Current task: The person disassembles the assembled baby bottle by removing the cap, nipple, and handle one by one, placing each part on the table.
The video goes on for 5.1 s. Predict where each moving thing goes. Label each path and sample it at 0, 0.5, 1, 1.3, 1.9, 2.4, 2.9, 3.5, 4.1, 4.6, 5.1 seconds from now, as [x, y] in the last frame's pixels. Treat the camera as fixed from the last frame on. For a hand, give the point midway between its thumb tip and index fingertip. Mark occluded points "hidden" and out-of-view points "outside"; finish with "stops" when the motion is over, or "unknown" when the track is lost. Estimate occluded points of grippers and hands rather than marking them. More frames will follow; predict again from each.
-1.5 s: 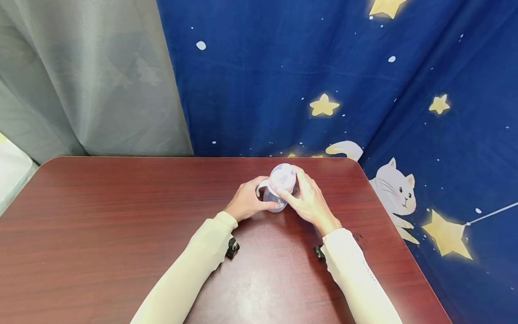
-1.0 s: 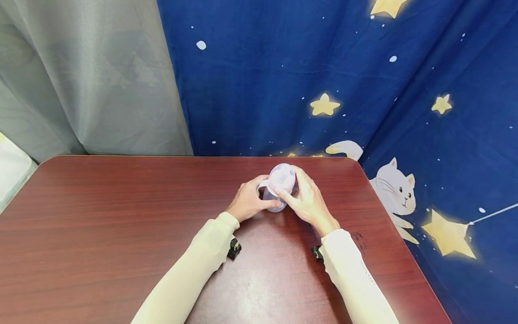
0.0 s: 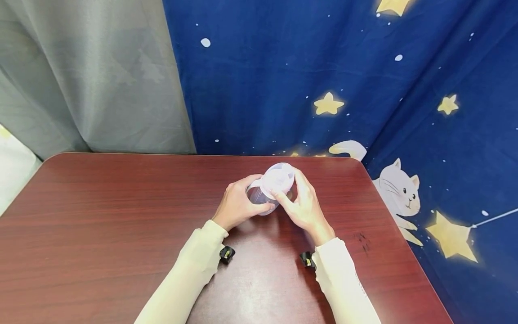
clear baby bottle body: [261, 197] [259, 197] [256, 195] [252, 192] [245, 185] [242, 183] [240, 181] [240, 181] [240, 181] [243, 182] [244, 184]
translucent dome bottle cap: [280, 176] [281, 177] [289, 173] [292, 172] [293, 173] [279, 191] [273, 204] [273, 210] [274, 216] stops
pink nipple collar with straw: [274, 183] [275, 183] [271, 183] [268, 180] [259, 170] [254, 164] [252, 161] [252, 162] [253, 161] [256, 164] [262, 169]
white bottle handle ring: [259, 184] [259, 185] [256, 184] [253, 182] [245, 176] [240, 170] [238, 168] [238, 169] [238, 168] [242, 170] [245, 174]
left hand: [266, 193] [266, 194] [261, 193] [257, 190] [247, 180] [244, 176] [241, 174] [241, 174] [242, 175] [244, 176] [248, 180]
right hand: [273, 180] [274, 180] [280, 177] [284, 174] [286, 177] [274, 194] [268, 208] [268, 216] [269, 220] [269, 180] [260, 173]

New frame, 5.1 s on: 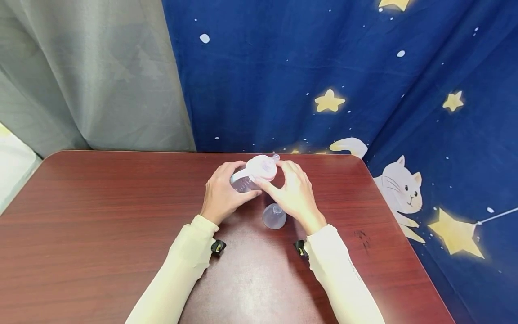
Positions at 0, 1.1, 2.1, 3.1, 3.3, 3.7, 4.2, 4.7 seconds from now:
pink nipple collar with straw: [263, 167] [268, 174] [269, 172] [269, 176] [269, 177] [269, 176] stops

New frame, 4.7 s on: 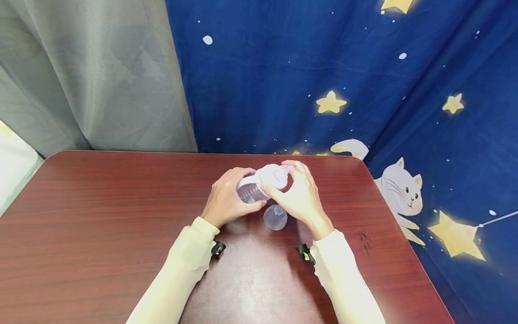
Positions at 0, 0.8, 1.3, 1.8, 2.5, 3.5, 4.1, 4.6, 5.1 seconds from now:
clear baby bottle body: [251, 191] [250, 191] [249, 191] [248, 190] [248, 190] [240, 180] stops
pink nipple collar with straw: [274, 176] [277, 176] [284, 167] [295, 158] [302, 154] [268, 194] [263, 197] [263, 196] [256, 203]
white bottle handle ring: [255, 180] [256, 180] [255, 181] [255, 180] [253, 180] [243, 169] [239, 166] stops
left hand: [255, 188] [255, 189] [253, 188] [252, 189] [251, 187] [242, 176] [238, 173] stops
right hand: [267, 178] [267, 179] [273, 169] [284, 159] [290, 156] [259, 200] [255, 202] [255, 199] [250, 207]

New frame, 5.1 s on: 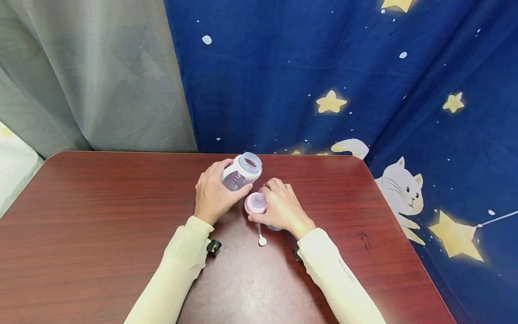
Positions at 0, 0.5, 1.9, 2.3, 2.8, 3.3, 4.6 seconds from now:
clear baby bottle body: [237, 178] [237, 179] [239, 182] [240, 185] [241, 183] [238, 179] [224, 164]
white bottle handle ring: [239, 167] [239, 167] [244, 171] [246, 174] [250, 170] [252, 167] [235, 206]
left hand: [237, 174] [238, 174] [241, 178] [243, 181] [243, 180] [238, 176] [219, 164]
right hand: [250, 207] [245, 208] [251, 174] [249, 178] [254, 172] [256, 169] [238, 207]

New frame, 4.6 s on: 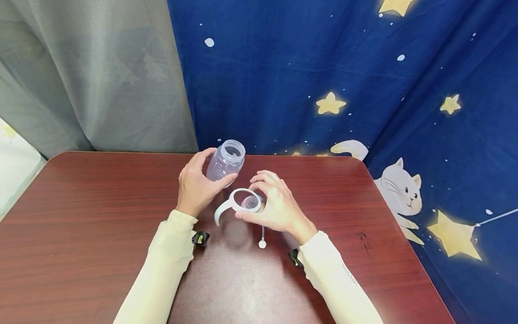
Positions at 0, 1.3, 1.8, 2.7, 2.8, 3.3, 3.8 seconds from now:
clear baby bottle body: [225, 163] [219, 162] [220, 163] [221, 164] [221, 164] [226, 173] [223, 183]
white bottle handle ring: [236, 204] [225, 225] [227, 223] [231, 225] [231, 223] [237, 224] [237, 224]
left hand: [221, 163] [215, 161] [215, 161] [216, 162] [216, 163] [219, 169] [217, 178]
right hand: [239, 205] [229, 226] [229, 227] [229, 228] [228, 224] [236, 174] [230, 180]

